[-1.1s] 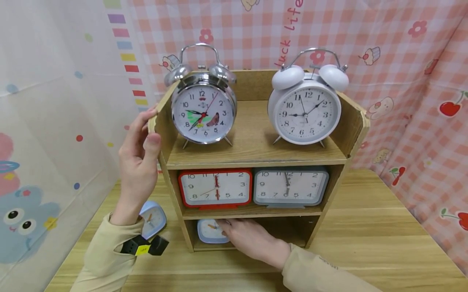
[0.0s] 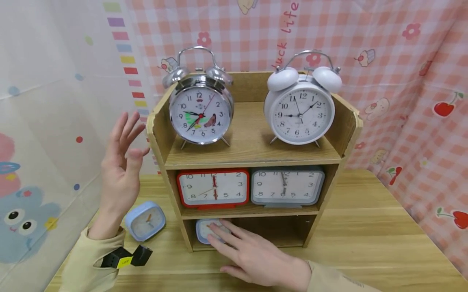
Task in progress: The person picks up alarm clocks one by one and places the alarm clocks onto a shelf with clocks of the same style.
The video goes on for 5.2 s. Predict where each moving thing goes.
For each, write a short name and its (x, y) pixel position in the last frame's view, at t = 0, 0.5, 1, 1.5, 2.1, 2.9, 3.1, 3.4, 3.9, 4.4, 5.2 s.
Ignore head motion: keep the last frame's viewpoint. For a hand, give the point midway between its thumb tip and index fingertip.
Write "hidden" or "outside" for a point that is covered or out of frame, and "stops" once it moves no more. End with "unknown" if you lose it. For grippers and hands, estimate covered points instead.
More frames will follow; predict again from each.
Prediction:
small light blue alarm clock: (146, 221) (146, 221) (146, 221) (146, 221) (146, 221) (150, 222) (148, 225) (150, 236) (170, 255) (234, 261) (275, 246)
left hand: (140, 128) (134, 156) (135, 181) (147, 200) (152, 210) (149, 210) (149, 213) (150, 226) (172, 246) (232, 251) (273, 237)
right hand: (214, 247) (247, 224) (319, 161) (341, 131) stops

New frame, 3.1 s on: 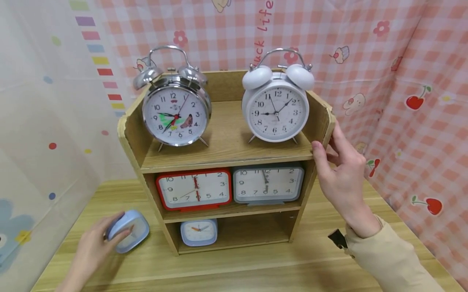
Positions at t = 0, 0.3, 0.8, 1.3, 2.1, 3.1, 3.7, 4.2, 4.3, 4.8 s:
small light blue alarm clock: (128, 231) (129, 243) (148, 262) (213, 262) (256, 244) (264, 229) stops
left hand: (131, 219) (132, 232) (155, 251) (216, 252) (258, 234) (265, 219) stops

